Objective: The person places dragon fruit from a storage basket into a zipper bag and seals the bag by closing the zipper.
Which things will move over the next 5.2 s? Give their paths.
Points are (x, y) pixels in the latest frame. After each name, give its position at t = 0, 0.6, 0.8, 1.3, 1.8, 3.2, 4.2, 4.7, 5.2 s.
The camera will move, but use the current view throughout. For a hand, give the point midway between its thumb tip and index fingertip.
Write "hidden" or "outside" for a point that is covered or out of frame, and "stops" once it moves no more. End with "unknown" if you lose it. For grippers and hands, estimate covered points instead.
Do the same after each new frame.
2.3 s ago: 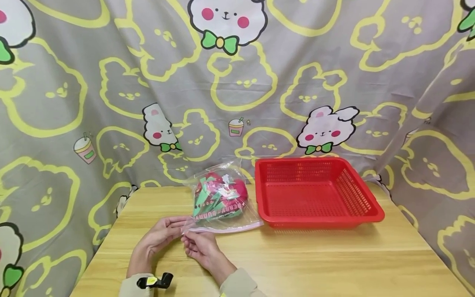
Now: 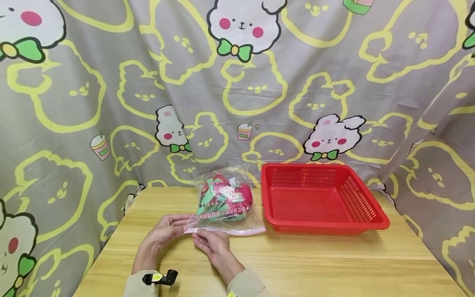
right hand: (196, 232) (197, 232) (196, 231) (200, 231) (205, 231) (220, 231) (235, 233) (244, 233) (252, 234)

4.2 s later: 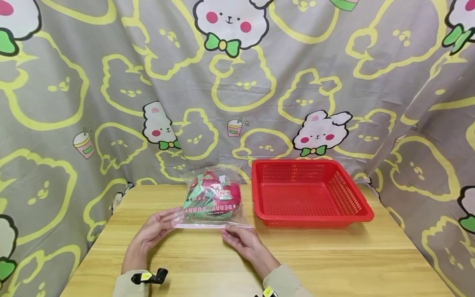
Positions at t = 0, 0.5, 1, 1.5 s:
right hand: (226, 229) (234, 229) (242, 230) (246, 231)

